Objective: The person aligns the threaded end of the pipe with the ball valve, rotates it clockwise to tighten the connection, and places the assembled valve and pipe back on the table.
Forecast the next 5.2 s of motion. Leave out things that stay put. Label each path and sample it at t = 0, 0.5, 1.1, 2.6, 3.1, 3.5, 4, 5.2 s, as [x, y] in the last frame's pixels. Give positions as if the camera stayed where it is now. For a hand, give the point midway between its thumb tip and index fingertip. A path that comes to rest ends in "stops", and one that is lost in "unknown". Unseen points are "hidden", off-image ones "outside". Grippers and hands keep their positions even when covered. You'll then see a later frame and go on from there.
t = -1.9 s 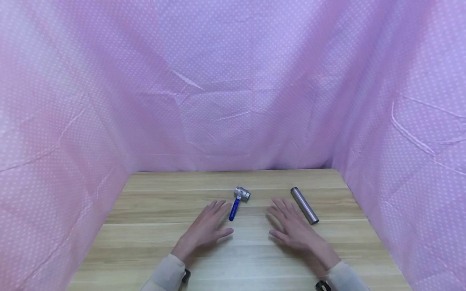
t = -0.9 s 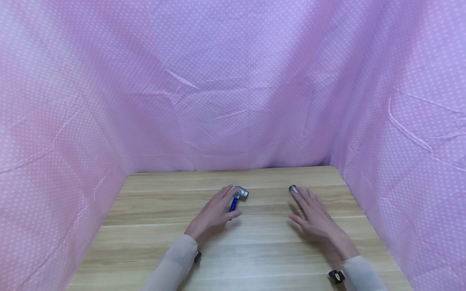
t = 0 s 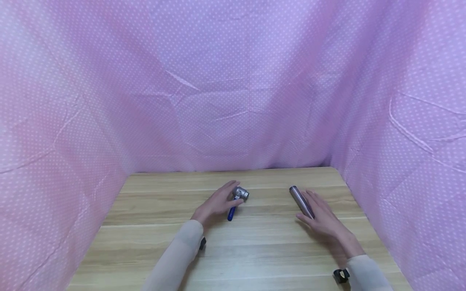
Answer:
steel ball valve with blue handle: [240, 194] [240, 194] [241, 193] [236, 198] [232, 196] [231, 195] stops
threaded steel pipe: [304, 204] [304, 204] [302, 203] [303, 202] [304, 200] [302, 198] [298, 192] [273, 188]
left hand: [240, 192] [241, 192] [241, 192] [238, 199] [234, 196] [230, 194] [225, 191] [228, 194]
right hand: [300, 205] [299, 205] [300, 208] [308, 209] [310, 204] [307, 201] [302, 196] [296, 192]

